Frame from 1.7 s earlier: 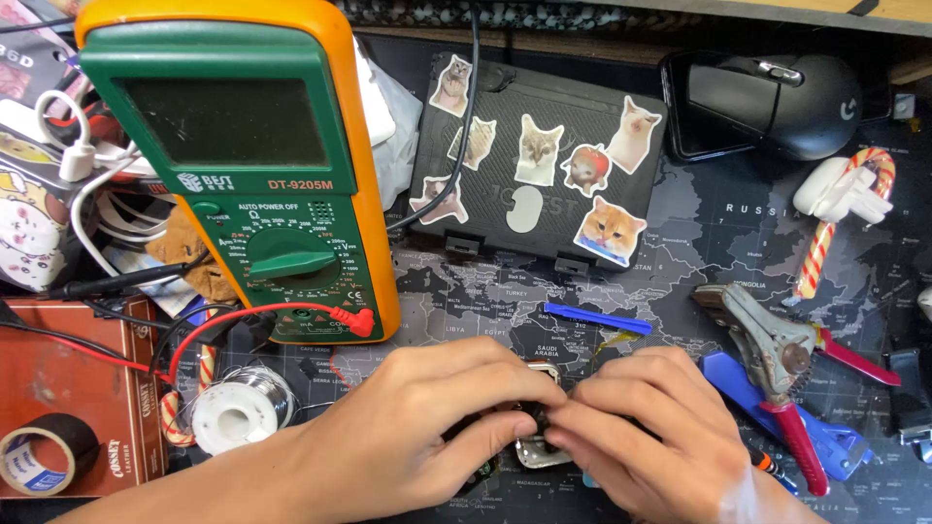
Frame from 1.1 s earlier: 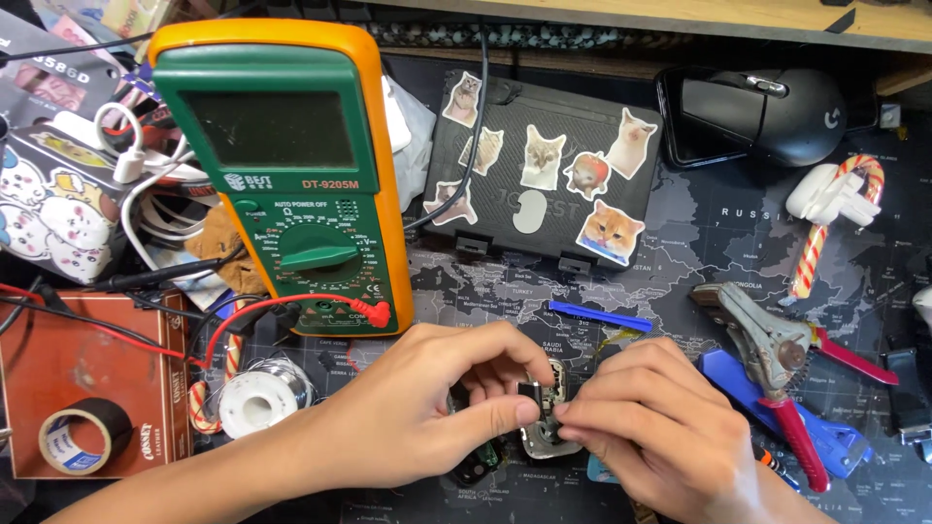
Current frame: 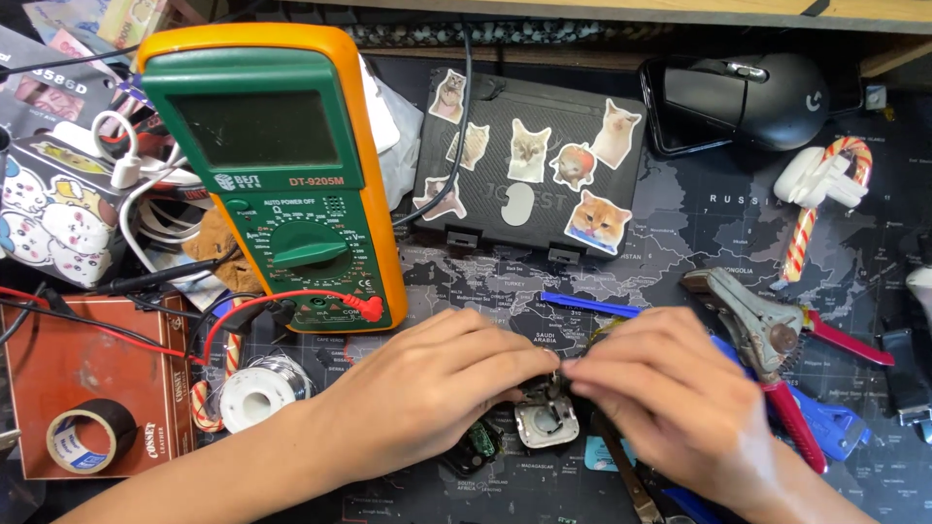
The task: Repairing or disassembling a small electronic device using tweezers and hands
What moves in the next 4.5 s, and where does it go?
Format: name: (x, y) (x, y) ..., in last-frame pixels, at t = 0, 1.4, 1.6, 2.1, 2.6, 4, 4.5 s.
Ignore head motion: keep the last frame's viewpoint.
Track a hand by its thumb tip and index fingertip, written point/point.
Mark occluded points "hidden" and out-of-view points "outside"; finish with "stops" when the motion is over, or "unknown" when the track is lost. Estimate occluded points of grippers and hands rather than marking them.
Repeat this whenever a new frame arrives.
opened smartwatch casing with attached back cover: (545, 408) (551, 403) (558, 410) (549, 436) (535, 430) (527, 437) (540, 405)
black tool case with cat stickers: (529, 163) (529, 163) (529, 163) (529, 163) (535, 119) (555, 106) (541, 147)
left hand: (525, 388)/(552, 358) (518, 372)/(575, 357) (519, 366)/(576, 349) (520, 448)/(578, 461) (511, 444)/(560, 454) (496, 411)/(539, 406) (509, 365)/(564, 354)

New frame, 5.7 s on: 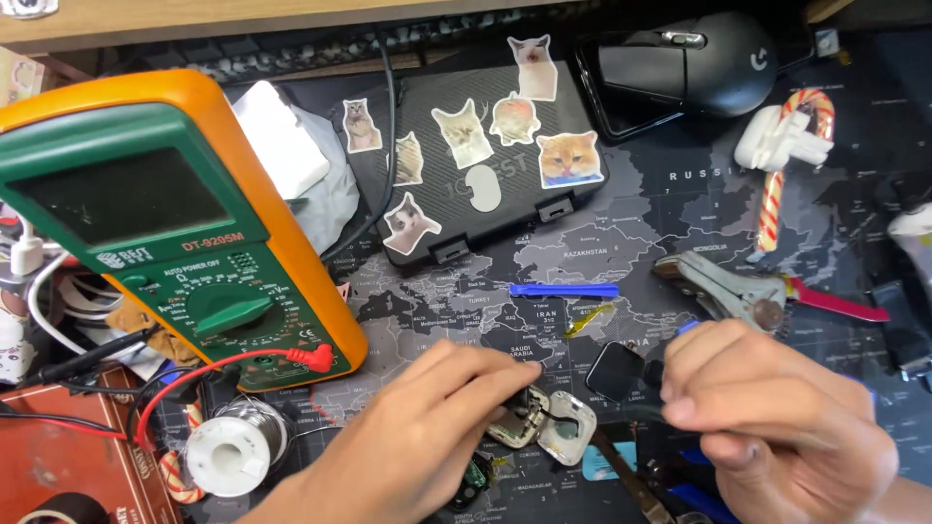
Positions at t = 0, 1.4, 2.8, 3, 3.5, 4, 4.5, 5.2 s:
opened smartwatch casing with attached back cover: (536, 422) (530, 426) (518, 430) (516, 430) (500, 424) stops
metal tweezers: (714, 425) (592, 455) (575, 455) (571, 451) (569, 454) (556, 456) (547, 456) (547, 458)
small black and silver battery: hidden (510, 400) (505, 401) (503, 401) (491, 397) stops
left hand: (498, 406)/(535, 369) (505, 415)/(522, 369) (496, 414)/(516, 370) (496, 414)/(514, 371) (483, 411)/(502, 367) (477, 408)/(500, 368) (481, 414)/(501, 369) (473, 409)/(500, 368)
right hand: (718, 435)/(674, 400) (612, 498)/(591, 467) (585, 478)/(599, 473) (588, 476)/(585, 460) (576, 478)/(588, 462) (567, 482)/(569, 464) (548, 479)/(562, 494) (559, 474)/(560, 459)

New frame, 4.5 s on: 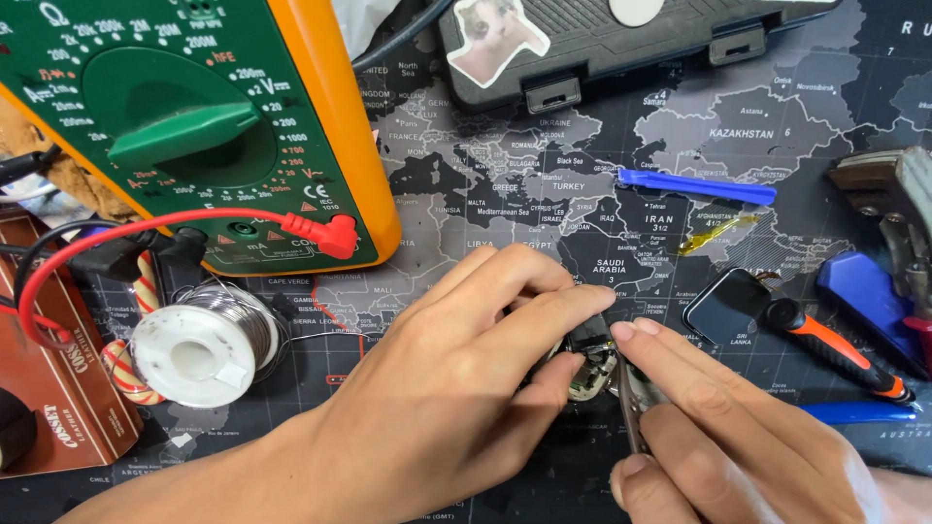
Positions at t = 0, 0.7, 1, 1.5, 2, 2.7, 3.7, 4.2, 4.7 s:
left hand: (564, 352)/(607, 294) (555, 344)/(609, 292) (554, 345)/(610, 294) (557, 350)/(608, 293) (558, 349)/(610, 293) (558, 351)/(611, 294) (550, 347)/(593, 299) (543, 346)/(595, 300) (541, 347)/(593, 301)
right hand: (631, 438)/(646, 456) (644, 432)/(652, 416) (643, 443)/(650, 426) (652, 441)/(657, 431) (661, 445)/(663, 427) (655, 443)/(663, 428) (654, 435)/(677, 475) (653, 433)/(673, 478) (659, 439)/(680, 483)

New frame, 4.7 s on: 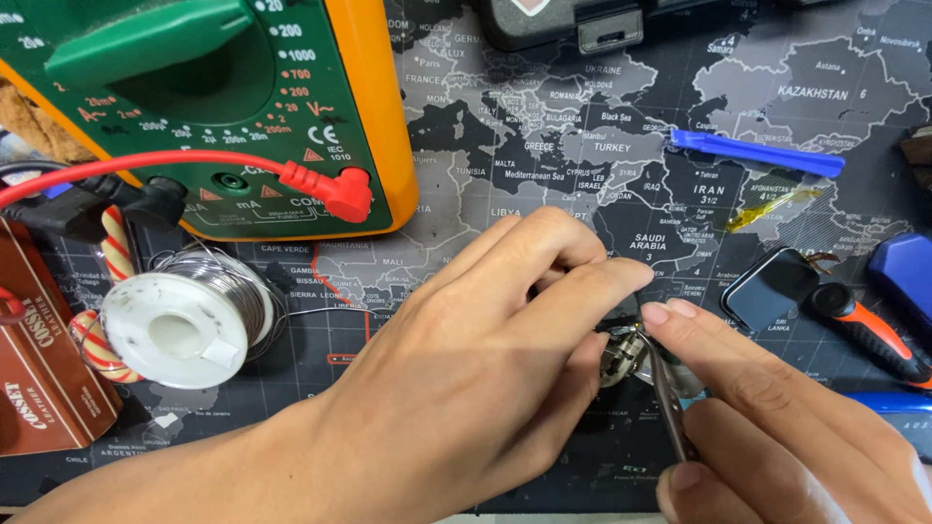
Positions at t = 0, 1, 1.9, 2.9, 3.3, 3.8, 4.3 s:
metal tweezers: (670, 408) (657, 402) (654, 405) (650, 402) (657, 404) (655, 401) (662, 403)
right hand: (690, 431)/(710, 478) (674, 421)/(684, 458) (673, 425)/(685, 453) (676, 414)/(671, 444) (672, 417)/(672, 436) (658, 414)/(678, 472) (679, 426)/(695, 462)

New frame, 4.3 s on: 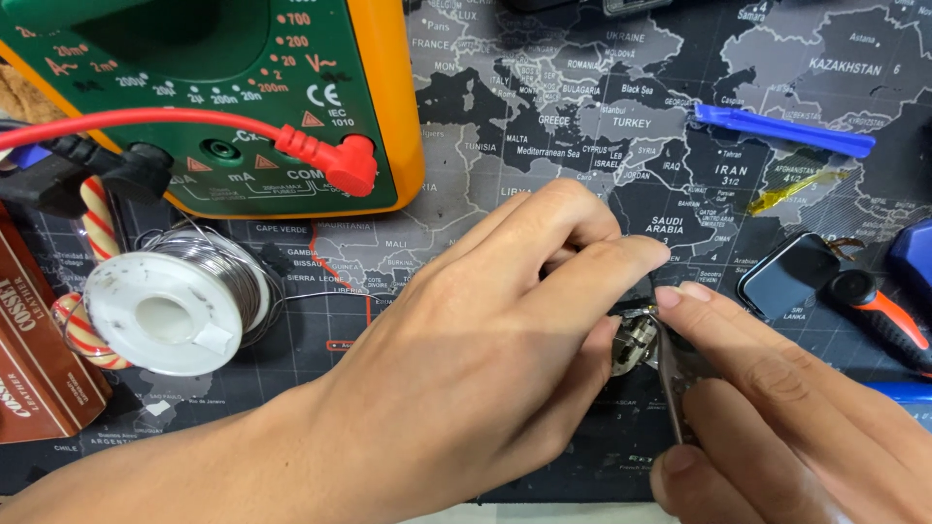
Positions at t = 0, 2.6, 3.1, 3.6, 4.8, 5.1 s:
opened smartwatch casing with attached back cover: (636, 342) (644, 340) (642, 340) (671, 345) (669, 361) (657, 355)
metal tweezers: (674, 393) hidden hidden (931, 384) (760, 474) (733, 466)
small black and silver battery: (633, 294) (639, 292) (638, 289) (641, 292) (645, 309) (634, 325)
left hand: (593, 314)/(657, 261) (597, 297)/(670, 237) (595, 294)/(668, 234) (614, 313)/(674, 243) (631, 345)/(685, 270) (637, 364)/(658, 307)

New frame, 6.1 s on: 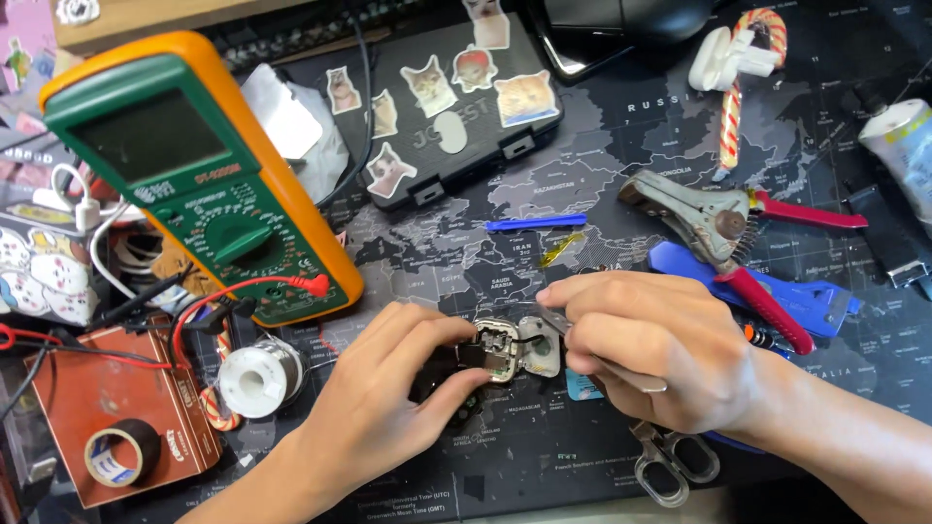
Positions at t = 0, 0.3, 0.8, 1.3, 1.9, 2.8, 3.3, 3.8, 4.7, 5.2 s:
metal tweezers: (604, 358) (609, 348) (606, 350) (607, 352) (611, 363) (605, 360) (606, 363) (603, 343) (567, 335) (583, 331)
small black and silver battery: (469, 355) (466, 360) (435, 360) (404, 360) (404, 360) (404, 360) hidden hidden hidden hidden
left hand: (485, 369)/(471, 334) (470, 364)/(472, 346) (478, 403)/(493, 383) (510, 411)/(518, 401) (494, 414)/(510, 404) (493, 402)/(505, 391) (485, 372)/(481, 343) (485, 369)/(486, 346) (482, 355)/(483, 336) (486, 355)/(487, 338)
right hand: (581, 356)/(579, 333) (583, 346)/(584, 326) (580, 350)/(581, 330) (585, 357)/(583, 335) (592, 358)/(595, 344) (587, 358)/(590, 340) (586, 357)/(590, 341) (592, 353)/(586, 333) (550, 352)/(560, 340) (557, 336)/(563, 324)

